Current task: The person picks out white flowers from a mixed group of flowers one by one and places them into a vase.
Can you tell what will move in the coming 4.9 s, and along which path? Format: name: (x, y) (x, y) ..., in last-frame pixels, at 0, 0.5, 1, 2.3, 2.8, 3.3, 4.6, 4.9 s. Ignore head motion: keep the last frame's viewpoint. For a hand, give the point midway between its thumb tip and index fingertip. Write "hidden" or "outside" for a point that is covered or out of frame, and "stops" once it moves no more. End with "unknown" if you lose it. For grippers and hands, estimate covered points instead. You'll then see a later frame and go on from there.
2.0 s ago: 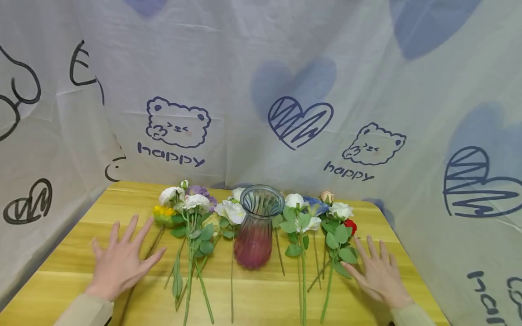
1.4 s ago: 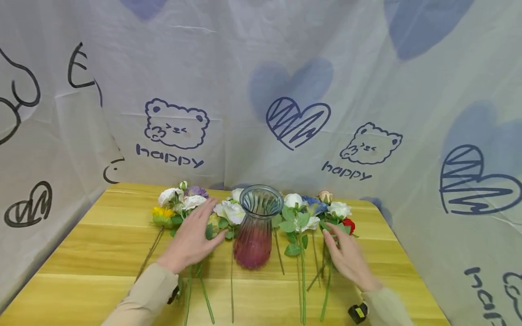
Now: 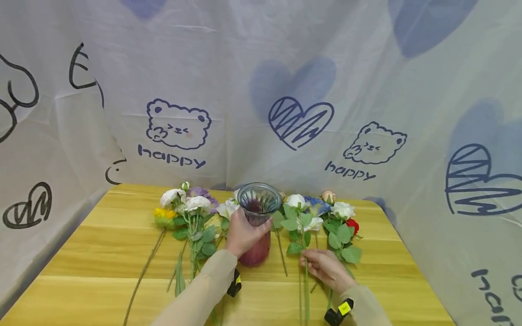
white rose with leafy stem: (301, 227) (301, 228) (308, 217) (346, 106) (291, 133) (251, 185) stops
right hand: (297, 247) (295, 247) (301, 237) (308, 142) (277, 161) (269, 183) (316, 234) (333, 244)

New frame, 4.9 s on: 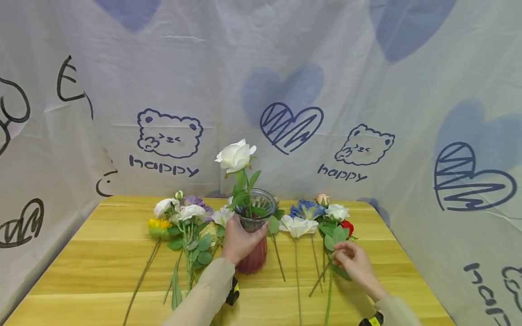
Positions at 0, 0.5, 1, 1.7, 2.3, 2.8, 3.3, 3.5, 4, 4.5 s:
white rose with leafy stem: (334, 237) (334, 237) (334, 238) (335, 238) (336, 238) (337, 236) (338, 227) (339, 218) (335, 192) (323, 149)
right hand: (328, 246) (336, 261) (327, 263) (325, 260) (326, 255) (327, 252) (326, 246) (326, 239) (321, 216) (307, 182)

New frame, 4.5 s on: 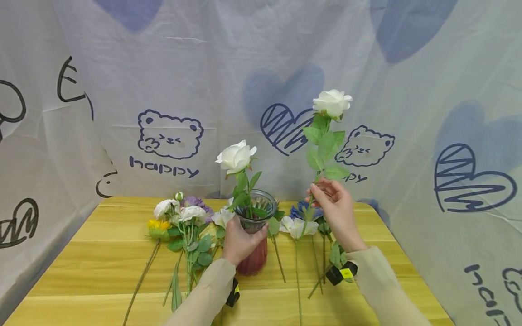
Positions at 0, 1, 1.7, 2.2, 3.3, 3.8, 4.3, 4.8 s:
white rose with leafy stem: (324, 150) (294, 125) (262, 183) stops
right hand: (308, 183) (276, 159) (268, 190) (281, 204) (300, 242) (291, 253) stops

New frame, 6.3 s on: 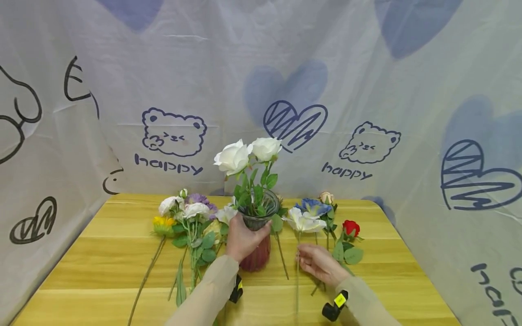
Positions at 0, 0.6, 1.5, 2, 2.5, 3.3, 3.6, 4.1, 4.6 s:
white iris with thin bare stem: (302, 229) (310, 214) (326, 135) (340, 111) (307, 133) (280, 176) (279, 186) stops
right hand: (294, 242) (298, 228) (307, 165) (308, 144) (286, 159) (275, 188) (279, 199) (286, 223) (297, 235)

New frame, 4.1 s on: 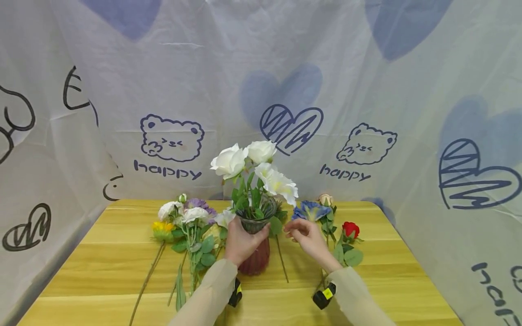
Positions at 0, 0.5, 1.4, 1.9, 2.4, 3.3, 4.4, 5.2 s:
purple-tinted glass vase: (254, 235) (254, 236) (254, 236) (275, 241) (279, 242) (279, 242) (274, 238) (274, 238)
white iris with thin bare stem: (224, 221) (224, 221) (224, 221) (224, 221) (224, 221) (224, 221) (231, 235) (237, 237)
left hand: (262, 213) (262, 212) (262, 214) (284, 217) (275, 217) (232, 247) (234, 263) (236, 255)
right hand: (285, 225) (296, 237) (304, 239) (312, 239) (315, 238) (283, 228) (275, 226) (274, 226)

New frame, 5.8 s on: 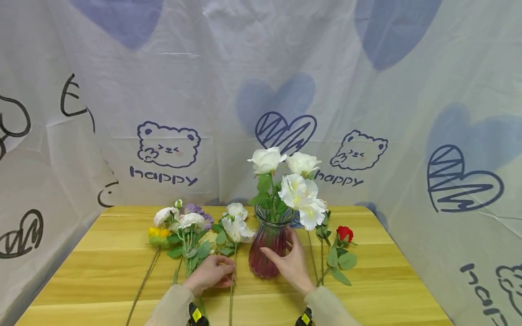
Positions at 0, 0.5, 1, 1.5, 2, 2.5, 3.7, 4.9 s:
white iris with thin bare stem: (237, 237) (236, 231) (231, 221) (228, 198) (225, 168) (216, 117) (264, 154) (260, 162)
left hand: (235, 261) (235, 258) (231, 245) (230, 226) (231, 200) (234, 159) (263, 183) (259, 192)

